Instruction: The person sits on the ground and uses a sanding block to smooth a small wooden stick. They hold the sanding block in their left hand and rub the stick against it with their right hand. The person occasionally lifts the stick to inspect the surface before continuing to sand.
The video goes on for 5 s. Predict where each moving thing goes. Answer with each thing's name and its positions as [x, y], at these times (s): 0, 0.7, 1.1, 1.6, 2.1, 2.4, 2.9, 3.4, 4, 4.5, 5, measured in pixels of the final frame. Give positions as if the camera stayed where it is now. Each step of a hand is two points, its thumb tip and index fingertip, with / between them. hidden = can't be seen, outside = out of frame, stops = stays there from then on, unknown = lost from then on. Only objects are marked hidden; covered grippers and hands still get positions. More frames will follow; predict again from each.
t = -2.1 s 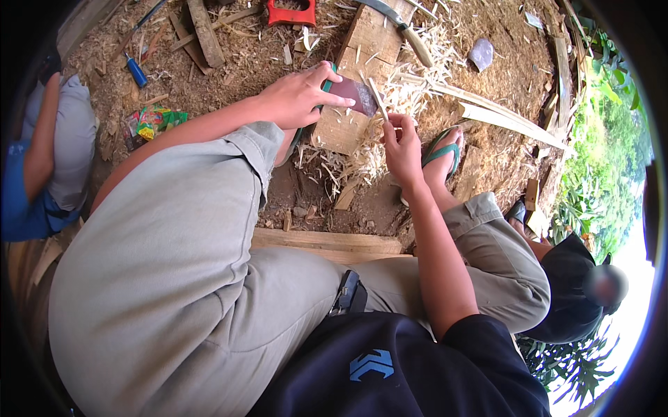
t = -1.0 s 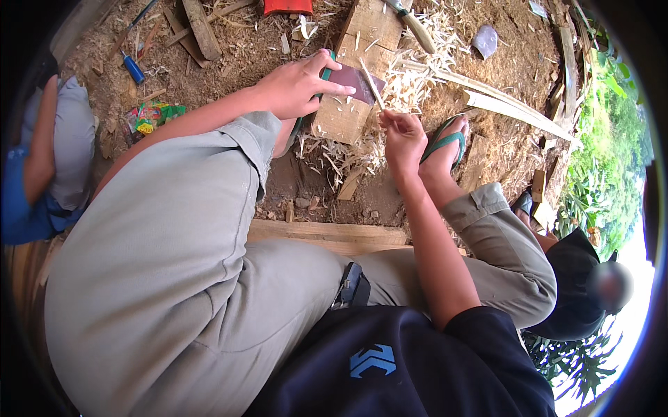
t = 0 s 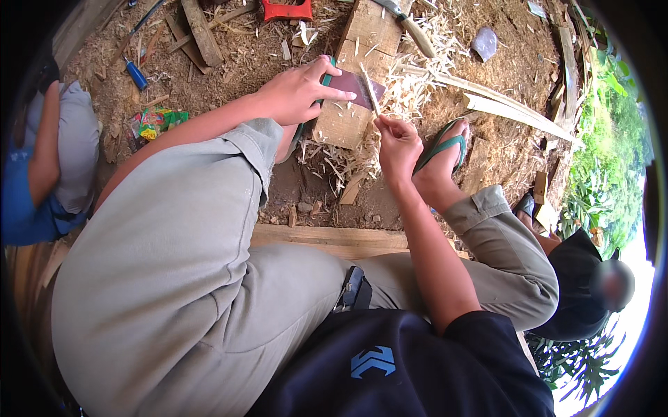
thin pale wooden stick: [374, 99] [372, 93] [374, 92] [374, 85] [374, 94] [372, 90] [515, 112] hidden hidden [600, 56] [586, 62]
left hand: [315, 99]/[352, 97] [313, 100]/[350, 97] [313, 101]/[350, 97] [314, 98]/[351, 95] [313, 97]/[352, 95] [309, 96]/[349, 94] [242, 18]/[262, 1] unknown
right hand: [379, 119]/[382, 116] [379, 111]/[382, 110] [378, 113]/[381, 112] [378, 104]/[380, 104] [377, 113]/[378, 111] [379, 110]/[378, 109] [525, 121]/[505, 106] unknown

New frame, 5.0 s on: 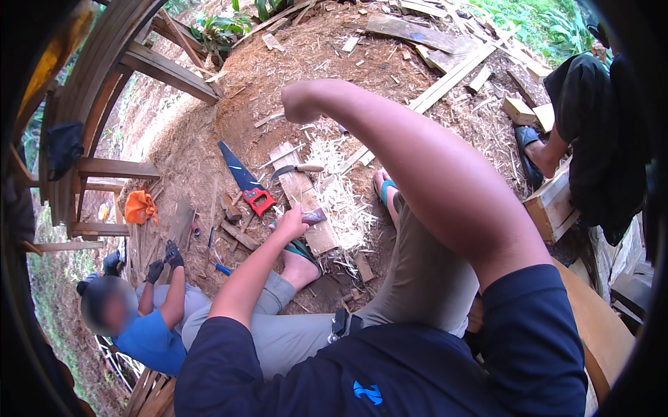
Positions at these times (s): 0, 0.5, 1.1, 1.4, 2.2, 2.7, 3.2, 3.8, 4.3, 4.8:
thin pale wooden stick: [278, 116] [240, 83] [184, 138] [212, 151] [226, 167] [232, 170] [236, 156] [258, 146] [247, 138] [240, 140]
dark maroon sandpaper piece: [312, 217] [225, 168] [170, 163] [182, 177] [201, 186] [219, 185] [219, 165] [230, 145] [227, 139] [226, 139]
left hand: [307, 227]/[301, 212] [241, 183]/[226, 160] [192, 160]/[174, 143] [185, 168]/[192, 158] [202, 168]/[204, 164] [220, 165]/[223, 169] [219, 164]/[211, 171] [276, 168]/[282, 172] [255, 168]/[270, 171] [246, 171]/[258, 180]
right hand: [296, 112]/[301, 113] [243, 86]/[243, 91] [189, 140]/[186, 131] [216, 154]/[231, 155] [241, 166]/[246, 165] [236, 176]/[229, 157] [238, 161]/[238, 149] [242, 138]/[252, 126] [236, 133]/[241, 129] [237, 121]/[237, 121]

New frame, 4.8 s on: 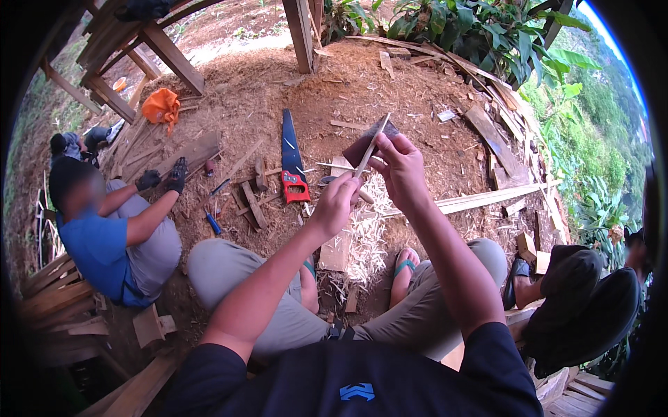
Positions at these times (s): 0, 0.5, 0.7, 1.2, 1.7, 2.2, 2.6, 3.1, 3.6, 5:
thin pale wooden stick: [369, 150] [369, 151] [368, 153] [362, 152] [357, 150] [361, 151] [362, 151] [362, 153] [379, 166] [370, 157]
dark maroon sandpaper piece: [369, 144] [380, 147] [376, 149] [373, 147] [369, 149] [381, 140] [372, 140] [357, 142] [388, 143] [367, 142]
left hand: [354, 178]/[358, 192] [355, 180]/[358, 191] [356, 181]/[358, 191] [354, 180]/[354, 192] [346, 175]/[350, 192] [349, 177]/[351, 187] [352, 176]/[354, 187] [354, 181]/[358, 190] [363, 186]/[370, 205] [357, 168]/[355, 190]
right hand: [381, 135]/[377, 132] [387, 132]/[380, 131] [399, 126]/[375, 126] [402, 123]/[373, 123] [373, 155]/[365, 132] [398, 133]/[384, 125] [382, 136]/[370, 124] [376, 135]/[355, 128] [399, 124]/[382, 136] [381, 128]/[360, 140]

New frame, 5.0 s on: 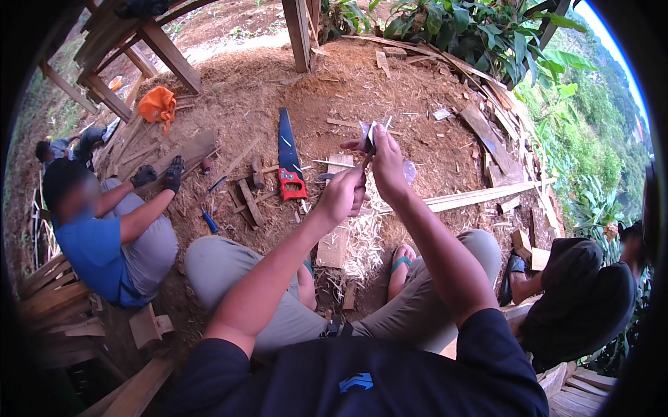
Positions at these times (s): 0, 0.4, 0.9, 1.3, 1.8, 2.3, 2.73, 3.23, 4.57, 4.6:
thin pale wooden stick: [371, 152] [377, 143] [381, 144] [392, 152] [389, 151] [390, 139] [392, 154] [386, 144] [395, 146] [394, 148]
dark maroon sandpaper piece: [367, 138] [367, 135] [372, 133] [397, 121] [391, 128] [384, 131] [394, 125] [382, 122] [382, 145] [384, 145]
left hand: [358, 163]/[355, 185] [363, 162]/[372, 176] [369, 158]/[377, 177] [379, 171]/[378, 190] [379, 169]/[375, 186] [373, 163]/[376, 181] [374, 171]/[380, 189] [361, 166]/[373, 180] [366, 171]/[370, 194] [367, 172]/[371, 195]
right hand: [381, 124]/[361, 136] [379, 122]/[360, 135] [389, 120]/[369, 129] [413, 110]/[390, 118] [409, 114]/[387, 125] [407, 116]/[384, 129] [414, 112]/[391, 124] [398, 115]/[374, 126] [404, 126]/[384, 140] [399, 131]/[380, 145]

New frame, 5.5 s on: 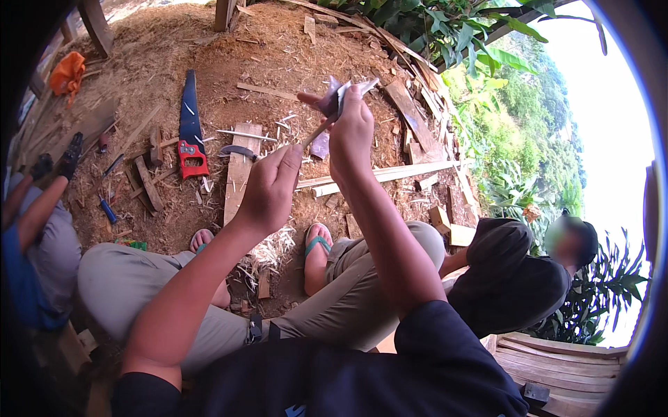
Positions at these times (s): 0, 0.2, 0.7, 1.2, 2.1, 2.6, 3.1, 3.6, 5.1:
thin pale wooden stick: [327, 123] [323, 124] [330, 132] [338, 134] [325, 136] [320, 135] [324, 131] [324, 123] [315, 128]
dark maroon sandpaper piece: [335, 99] [302, 129] [316, 129] [342, 111] [323, 111] [325, 107] [341, 95] [342, 88] [303, 122]
left hand: [294, 146]/[300, 171] [293, 151]/[298, 180] [298, 161]/[300, 184] [302, 163]/[294, 178] [304, 164]/[305, 185] [297, 163]/[292, 166] [296, 157]/[300, 176] [299, 152]/[297, 162] [291, 154]/[292, 176]
right hand: [360, 83]/[327, 95] [332, 109]/[302, 120] [338, 113]/[306, 125] [366, 101]/[333, 105] [348, 95]/[318, 109] [345, 98]/[317, 108] [363, 82]/[333, 96] [364, 74]/[331, 85] [333, 101]/[305, 117]

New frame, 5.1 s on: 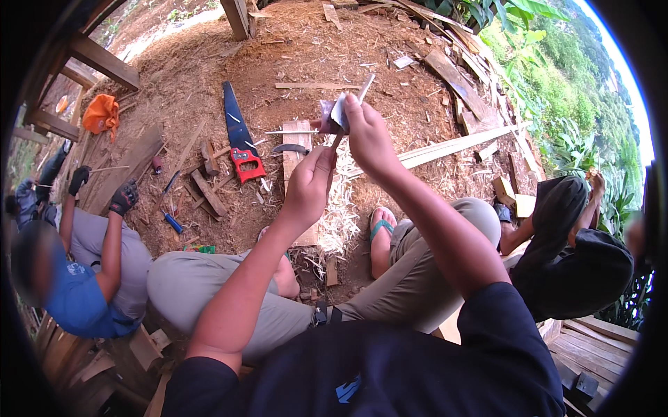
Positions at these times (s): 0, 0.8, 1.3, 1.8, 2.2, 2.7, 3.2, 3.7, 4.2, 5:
thin pale wooden stick: [349, 118] [345, 121] [349, 126] [346, 116] [352, 117] [346, 116] [347, 108] [298, 92] [270, 182] [260, 252]
dark maroon sandpaper piece: [334, 115] [328, 121] [366, 79] [335, 104] [369, 68] [334, 98] [346, 91] [292, 90] [251, 153] [267, 253]
left hand: [329, 148]/[336, 169] [329, 152]/[335, 173] [326, 150]/[328, 178] [318, 145]/[321, 175] [318, 141]/[321, 172] [318, 145]/[319, 172] [324, 147]/[332, 171] [302, 154]/[321, 176] [230, 241]/[237, 207] [215, 265]/[209, 231]
right hand: [358, 88]/[336, 109] [342, 99]/[323, 120] [386, 65]/[356, 81] [363, 80]/[337, 101] [395, 52]/[360, 62] [359, 81]/[335, 102] [369, 65]/[336, 85] [346, 70]/[264, 98] [254, 184]/[247, 170] [282, 268]/[296, 225]

